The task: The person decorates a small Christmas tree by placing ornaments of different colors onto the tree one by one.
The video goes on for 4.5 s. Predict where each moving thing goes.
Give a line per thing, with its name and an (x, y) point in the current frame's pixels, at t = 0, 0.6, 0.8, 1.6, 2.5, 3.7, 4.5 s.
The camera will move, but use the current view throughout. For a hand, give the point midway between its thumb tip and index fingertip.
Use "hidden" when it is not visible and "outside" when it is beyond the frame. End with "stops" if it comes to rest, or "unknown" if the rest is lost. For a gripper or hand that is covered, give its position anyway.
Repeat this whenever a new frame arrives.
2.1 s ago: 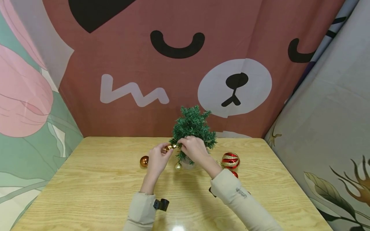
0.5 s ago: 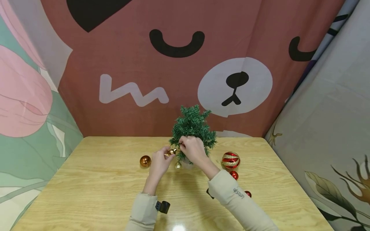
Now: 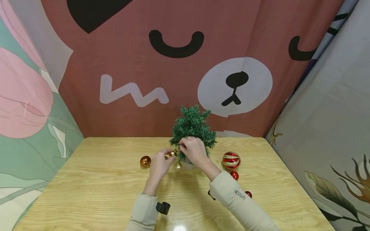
left hand: (175, 153) (175, 154) (174, 154) (171, 156) (163, 160) (157, 160) (150, 160)
right hand: (181, 145) (181, 144) (181, 143) (183, 123) stops

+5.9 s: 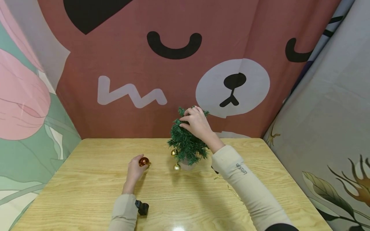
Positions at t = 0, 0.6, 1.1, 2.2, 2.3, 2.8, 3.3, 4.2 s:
copper ball ornament: (144, 162) (145, 163) (147, 163) (148, 158) (148, 158) (149, 154) (150, 147) (152, 142)
left hand: (146, 161) (147, 162) (148, 162) (149, 157) (150, 157) (151, 153) (151, 146) (153, 142)

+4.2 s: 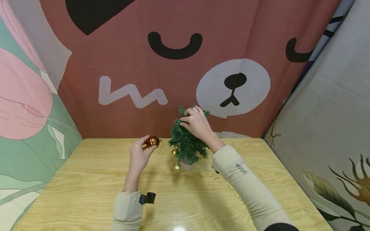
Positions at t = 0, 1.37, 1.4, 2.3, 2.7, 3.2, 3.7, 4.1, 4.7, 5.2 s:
copper ball ornament: (153, 142) (159, 133) (159, 133) (161, 130) (162, 128) (164, 126) (166, 125) (165, 125) stops
left hand: (154, 141) (159, 132) (159, 132) (161, 129) (162, 128) (164, 125) (165, 124) (165, 124) stops
right hand: (182, 122) (182, 122) (182, 122) (181, 122) (180, 119) (178, 118) (176, 117) (174, 121) stops

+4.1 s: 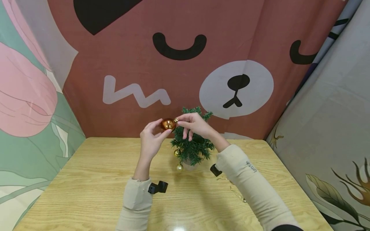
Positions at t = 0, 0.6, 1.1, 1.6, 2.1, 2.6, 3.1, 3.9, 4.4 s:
right hand: (177, 121) (177, 119) (177, 122) (183, 126) (183, 124) (181, 122) (181, 121) stops

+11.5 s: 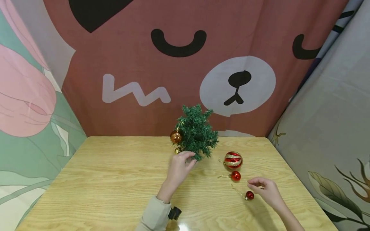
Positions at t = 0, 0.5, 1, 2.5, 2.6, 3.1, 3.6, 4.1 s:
small dark red ball ornament: (250, 195) (250, 195) (249, 195) (238, 188) (238, 186) (234, 179) (228, 174) (224, 170)
right hand: (250, 184) (252, 192) (249, 194) (239, 188) (238, 187) (234, 180) (230, 174) (225, 170)

